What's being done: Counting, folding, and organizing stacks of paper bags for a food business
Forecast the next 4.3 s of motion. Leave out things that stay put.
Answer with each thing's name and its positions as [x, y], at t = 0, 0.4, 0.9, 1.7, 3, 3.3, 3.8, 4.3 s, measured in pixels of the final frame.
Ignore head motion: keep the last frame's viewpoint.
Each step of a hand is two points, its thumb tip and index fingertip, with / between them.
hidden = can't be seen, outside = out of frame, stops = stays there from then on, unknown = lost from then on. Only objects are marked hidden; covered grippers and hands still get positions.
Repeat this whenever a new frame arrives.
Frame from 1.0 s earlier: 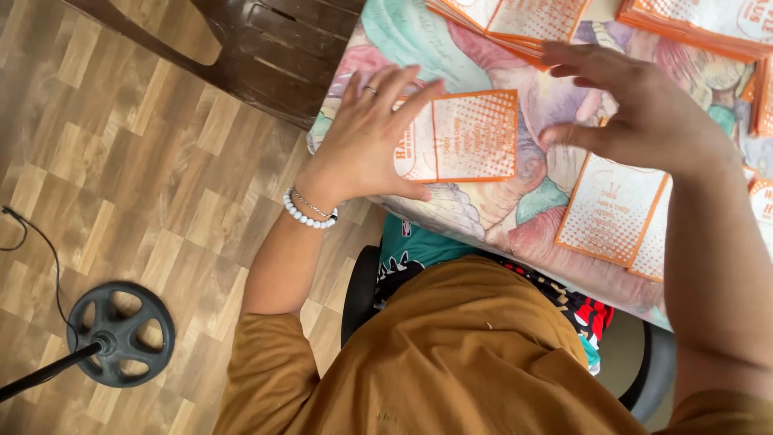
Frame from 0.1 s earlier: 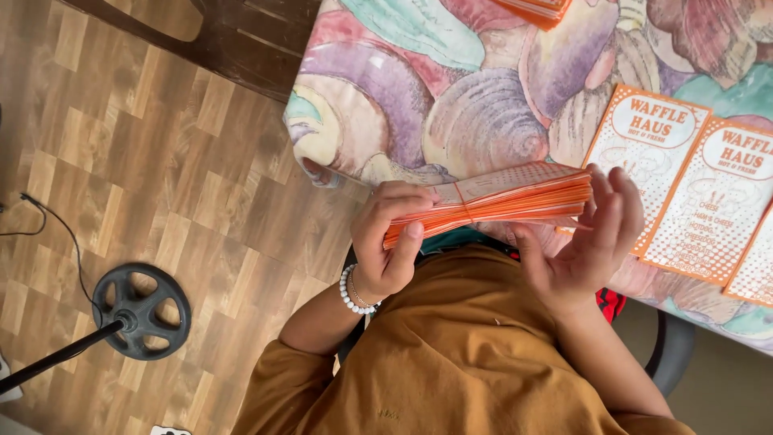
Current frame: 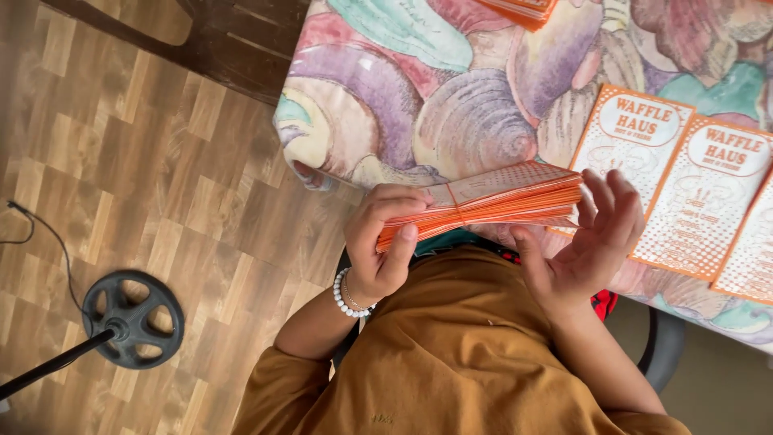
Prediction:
rubber-banded bundle of orange and white paper bags: [478, 205] [481, 200] [482, 199] [483, 202] [482, 205] [482, 204] [489, 194] [481, 200]
left hand: [409, 225]/[422, 207] [441, 232]/[454, 209] [502, 221]/[535, 197] [498, 219]/[536, 194] [506, 215]/[533, 191] [505, 214]/[533, 191] [521, 206]/[535, 180] [512, 228]/[528, 194]
right hand: [523, 230]/[625, 190] [533, 217]/[582, 200] [533, 221]/[573, 203] [522, 250]/[546, 248] [516, 260]/[537, 259] [515, 261]/[537, 261] [508, 240]/[589, 194] [491, 244]/[565, 197]

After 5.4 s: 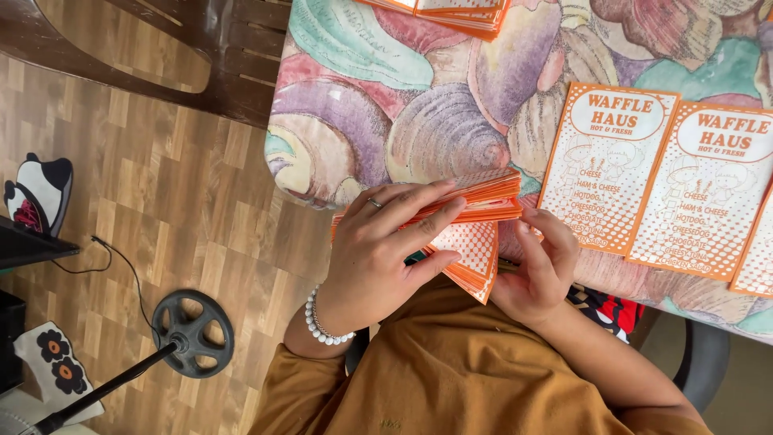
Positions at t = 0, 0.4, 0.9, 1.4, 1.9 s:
rubber-banded bundle of orange and white paper bags: [430, 215] [431, 216] [427, 210] [426, 198] [396, 187]
thin stack of orange and white paper bags: hidden hidden hidden [463, 225] [599, 195]
left hand: [463, 244]/[465, 203] [462, 244]/[466, 201] [464, 226]/[464, 188] [455, 239]/[467, 183] [364, 179]/[404, 157]
right hand: [471, 263]/[525, 227] [468, 257]/[520, 216] [479, 260]/[537, 231] [497, 234]/[502, 223] [691, 198]/[719, 213]

